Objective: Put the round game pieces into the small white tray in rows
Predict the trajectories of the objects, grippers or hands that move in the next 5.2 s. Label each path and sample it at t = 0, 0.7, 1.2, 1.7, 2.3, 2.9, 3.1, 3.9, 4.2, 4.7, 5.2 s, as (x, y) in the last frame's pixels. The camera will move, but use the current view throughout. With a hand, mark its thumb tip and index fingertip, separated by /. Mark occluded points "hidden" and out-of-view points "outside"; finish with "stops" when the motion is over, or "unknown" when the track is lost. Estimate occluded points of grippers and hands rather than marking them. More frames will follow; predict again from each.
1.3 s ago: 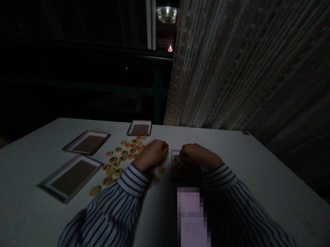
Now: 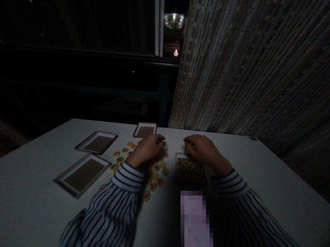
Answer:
round wooden game piece with black character: hidden hidden hidden hidden (147, 130) (165, 133) (171, 135) (183, 143) (185, 144) stops
left hand: (165, 142)/(165, 139) (140, 141)/(140, 137) (141, 142)/(141, 140) (141, 141)/(141, 137) (148, 130)/(147, 125) (168, 133)/(166, 126) (174, 137)/(172, 128) (185, 146)/(184, 135) (188, 147)/(187, 137) (187, 143)/(185, 136) (186, 141)/(186, 142)
right hand: (187, 143)/(184, 141) (174, 145)/(171, 143) (172, 146)/(170, 143) (175, 146)/(172, 143) (177, 145)/(174, 141) (183, 142)/(179, 138) (187, 143)/(183, 139) (192, 143)/(188, 142) (190, 144)/(187, 143) stops

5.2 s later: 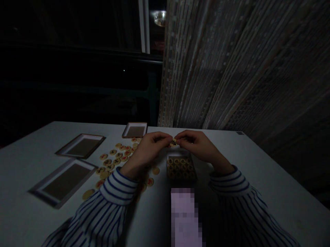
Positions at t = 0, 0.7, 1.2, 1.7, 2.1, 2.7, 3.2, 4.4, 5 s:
round wooden game piece with black character: (174, 143) (172, 139) (173, 141) (173, 143) (172, 142) (171, 141) (171, 144) (171, 154) (170, 156)
left hand: (173, 138)/(174, 140) (172, 137)/(171, 135) (172, 137)/(173, 137) (173, 140)/(173, 138) (173, 139)/(172, 137) (171, 139)/(170, 138) (169, 142)/(170, 142) (164, 151)/(164, 153) (163, 152)/(164, 153)
right hand: (177, 142)/(174, 140) (177, 141)/(174, 138) (177, 142)/(173, 139) (177, 142)/(172, 140) (177, 142)/(173, 138) (175, 143)/(171, 138) (172, 149)/(169, 143) (172, 156)/(172, 154) (171, 156)/(173, 155)

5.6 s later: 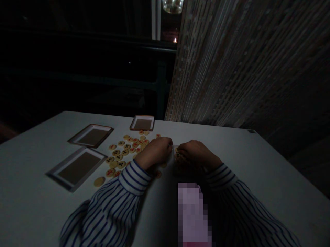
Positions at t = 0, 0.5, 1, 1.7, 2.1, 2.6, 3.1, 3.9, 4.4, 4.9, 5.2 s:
left hand: (171, 146)/(172, 147) (171, 146)/(173, 147) (171, 147)/(172, 147) (170, 147)/(172, 147) (172, 143)/(173, 142) (175, 149)/(176, 144) (171, 179)/(172, 167) (171, 181)/(174, 174) (169, 177)/(172, 176) (132, 154)/(135, 152) (114, 151)/(118, 150)
right hand: (181, 151)/(182, 152) (181, 152)/(181, 153) (179, 151)/(180, 152) (180, 149)/(181, 151) (189, 142)/(185, 138) (195, 166)/(191, 158) (193, 171)/(189, 167) (193, 171)/(189, 168) (193, 172)/(189, 168) (195, 173)/(191, 167) (192, 169)/(189, 162)

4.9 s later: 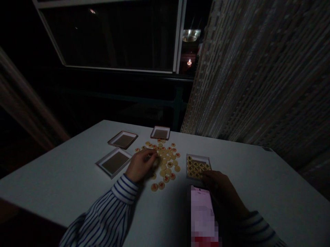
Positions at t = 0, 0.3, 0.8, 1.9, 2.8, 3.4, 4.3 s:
round wooden game piece with black character: (144, 165) (144, 165) (144, 165) (144, 163) (157, 155) (173, 158) (188, 159)
left hand: (157, 155)/(158, 155) (143, 152)/(145, 152) (137, 154)/(139, 152) (131, 154)/(135, 149) (139, 153)/(143, 148) (165, 156)/(169, 153) (187, 157)/(188, 155)
right hand: (205, 178)/(202, 174) (202, 174)/(200, 168) (161, 164)/(162, 164) (144, 165)/(147, 163) (156, 158)/(160, 154) (172, 162)/(175, 158) (187, 163)/(190, 160)

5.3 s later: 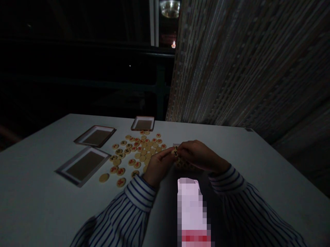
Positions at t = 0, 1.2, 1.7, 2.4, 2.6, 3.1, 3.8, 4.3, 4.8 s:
round wooden game piece with black character: (175, 153) (174, 152) (176, 152) (184, 144) (184, 145) (185, 147) stops
left hand: (176, 154)/(177, 148) (174, 154)/(174, 148) (175, 154)/(174, 149) (175, 157)/(175, 153) (174, 158)/(175, 154) (173, 159)/(175, 155) (173, 160)/(176, 156) stops
right hand: (180, 151)/(180, 155) (175, 156)/(173, 150) (175, 158)/(174, 150) (185, 146)/(183, 142) (185, 147)/(184, 143) (184, 149)/(184, 146) (184, 149)/(183, 148) (184, 149)/(185, 152) (184, 150)/(186, 152)

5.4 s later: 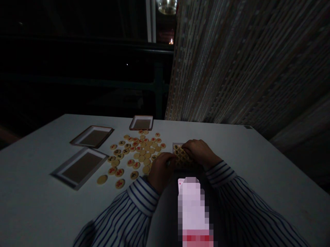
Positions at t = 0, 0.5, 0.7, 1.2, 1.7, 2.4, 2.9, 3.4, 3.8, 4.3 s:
left hand: (173, 159)/(178, 158) (174, 160)/(177, 158) (174, 160)/(177, 158) (174, 160)/(177, 158) (174, 160)/(177, 158) (174, 160)/(177, 158) (174, 159)/(178, 158) (174, 159)/(178, 157) (172, 155)/(176, 153) (134, 140)/(135, 137)
right hand: (185, 149)/(184, 150) (187, 151)/(185, 152) (186, 153)/(186, 154) (186, 153)/(186, 155) (185, 150)/(183, 150) (186, 151)/(182, 152) (190, 142)/(187, 140) (189, 142)/(185, 139) (187, 142)/(182, 140) (186, 140)/(181, 136)

